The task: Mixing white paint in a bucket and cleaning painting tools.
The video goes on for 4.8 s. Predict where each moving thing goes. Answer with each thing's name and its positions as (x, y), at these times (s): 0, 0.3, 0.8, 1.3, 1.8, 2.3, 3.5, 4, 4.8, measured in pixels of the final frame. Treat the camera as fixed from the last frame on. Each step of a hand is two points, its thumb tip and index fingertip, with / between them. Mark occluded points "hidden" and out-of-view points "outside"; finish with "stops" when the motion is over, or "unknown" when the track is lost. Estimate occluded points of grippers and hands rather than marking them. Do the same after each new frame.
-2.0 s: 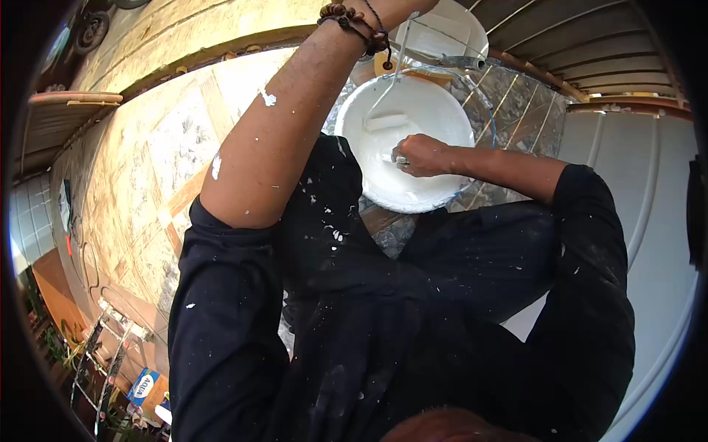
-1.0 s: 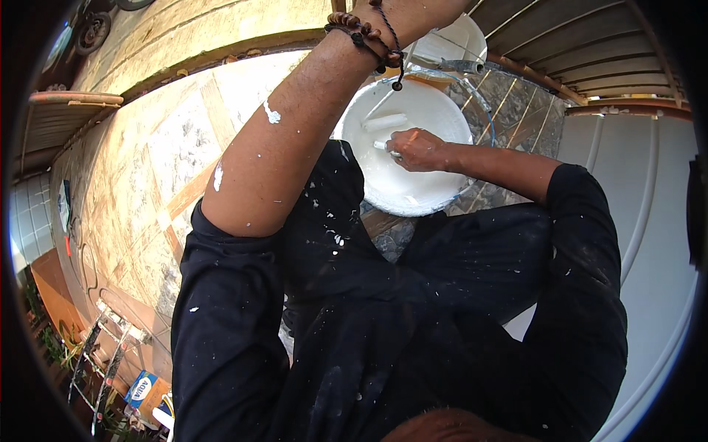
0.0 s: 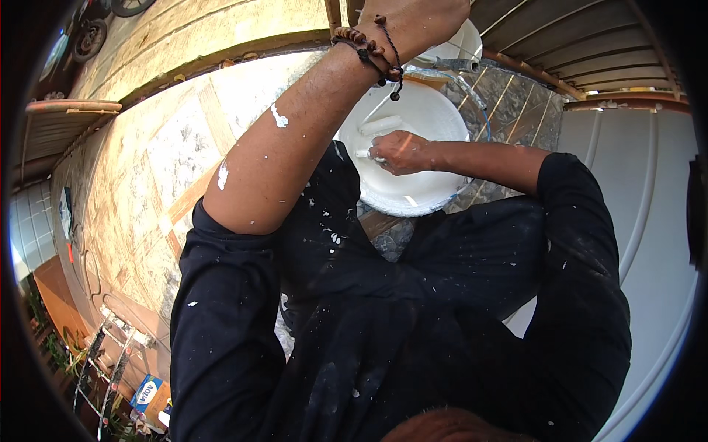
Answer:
paint brush: (372, 155) (396, 148) (380, 150) (383, 157) (400, 150) (377, 145) (389, 154) (402, 145) (389, 144)
right hand: (403, 167)/(403, 163) (387, 155)/(382, 152) (386, 164)/(390, 155) (400, 156)/(398, 149) (392, 154)/(391, 149) (386, 161)/(393, 151) (400, 173)/(395, 171) (403, 147)/(400, 142) (390, 163)/(384, 158)

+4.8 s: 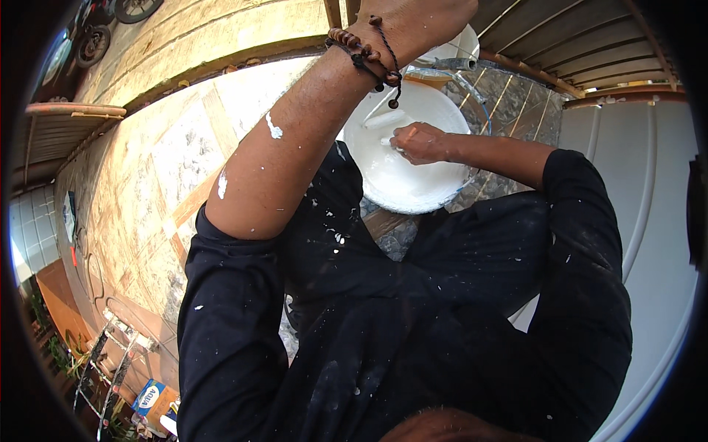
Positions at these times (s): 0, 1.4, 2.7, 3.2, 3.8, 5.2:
paint brush: (392, 143) (396, 144) (399, 153) (375, 155) (411, 152) (396, 136)
right hand: (393, 161)/(387, 157) (403, 160)/(398, 155) (404, 147)/(399, 142) (393, 165)/(390, 161) (412, 147)/(413, 145) (395, 149)/(396, 140)

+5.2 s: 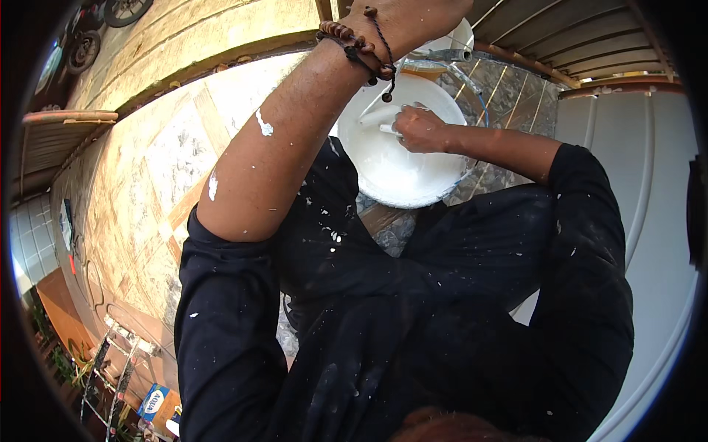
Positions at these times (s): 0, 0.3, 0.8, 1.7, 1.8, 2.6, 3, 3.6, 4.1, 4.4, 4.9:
paint brush: (392, 130) (404, 152) (394, 164) (395, 135) (400, 143) (401, 147) (390, 136) (389, 144) (396, 158) (392, 142) (392, 148)
right hand: (390, 144)/(391, 135) (411, 142)/(415, 138) (396, 150)/(393, 144) (395, 141)/(391, 136) (398, 138)/(394, 135) (413, 139)/(418, 134) (392, 150)/(395, 143) (398, 157)/(407, 148) (395, 145)/(407, 137) (394, 164)/(406, 156) (396, 142)/(403, 133)

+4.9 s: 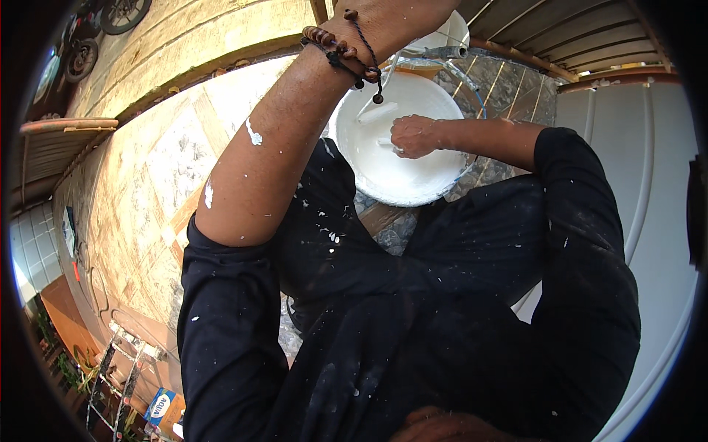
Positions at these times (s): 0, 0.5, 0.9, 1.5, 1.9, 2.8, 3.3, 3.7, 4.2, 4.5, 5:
paint brush: (391, 146) (401, 155) (391, 156) (389, 129) (403, 149) (404, 144) (378, 141) (388, 128) (376, 136) (379, 153) (392, 144)
right hand: (394, 140)/(401, 131) (403, 162)/(411, 153) (394, 168)/(404, 161) (396, 144)/(401, 132) (405, 140)/(415, 133) (396, 139)/(407, 130) (385, 147)/(402, 153) (384, 137)/(394, 131) (388, 133)/(397, 128) (374, 147)/(382, 141) (395, 156)/(398, 145)

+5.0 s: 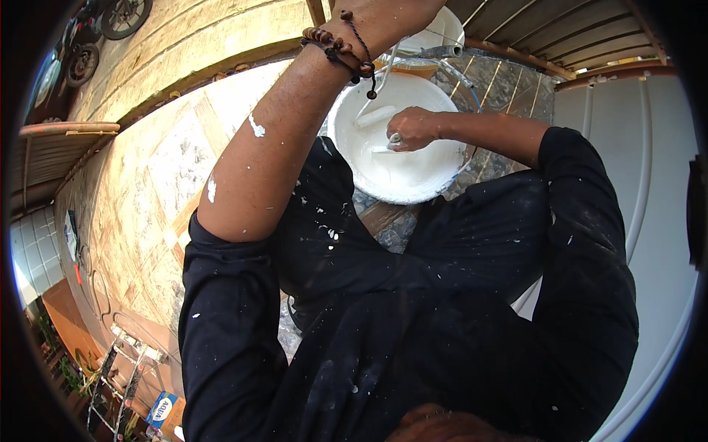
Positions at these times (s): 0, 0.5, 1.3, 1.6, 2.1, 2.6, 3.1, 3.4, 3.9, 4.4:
paint brush: (392, 144) (389, 131) (375, 139) (378, 128) (397, 142) (379, 129) (394, 151) (406, 164) (392, 134) (406, 147)
small paint roller with long wire handle: (383, 81) (384, 77) (398, 85) (395, 85) (386, 83) stops
right hand: (395, 155)/(398, 144) (406, 140)/(409, 130) (374, 157)/(389, 152) (370, 141)/(384, 137) (386, 133)/(397, 125) (392, 141)/(397, 131) (389, 144)/(394, 137) (403, 152)/(408, 144) (397, 153)/(403, 144) (402, 128)/(408, 122)

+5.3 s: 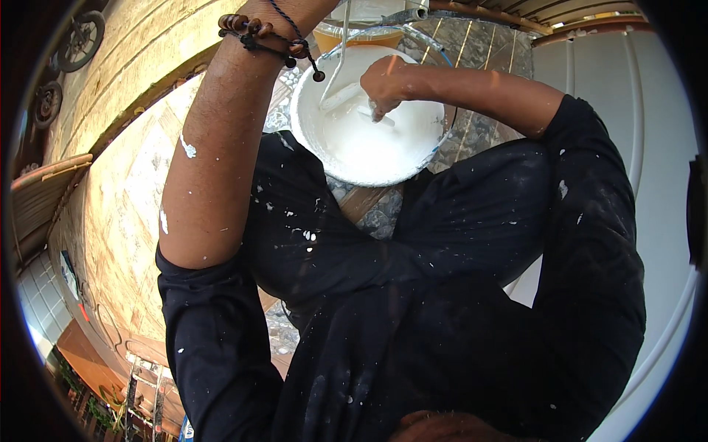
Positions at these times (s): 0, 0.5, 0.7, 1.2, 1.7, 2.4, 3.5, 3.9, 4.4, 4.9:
paint brush: (376, 113) (389, 92) stops
small paint roller with long wire handle: (341, 62) (341, 49) (348, 44) (349, 39) (344, 39) (339, 51) (337, 67) stops
white rectangular plastic tub: hidden (372, 1) (368, 5) (370, 9) (381, 5) (502, 10) (404, 96) (467, 40) (412, 14) (385, 5)
right hand: (372, 115)/(380, 104) outside outside outside outside outside (447, 117)/(464, 115) (480, 70)/(487, 54) outside outside

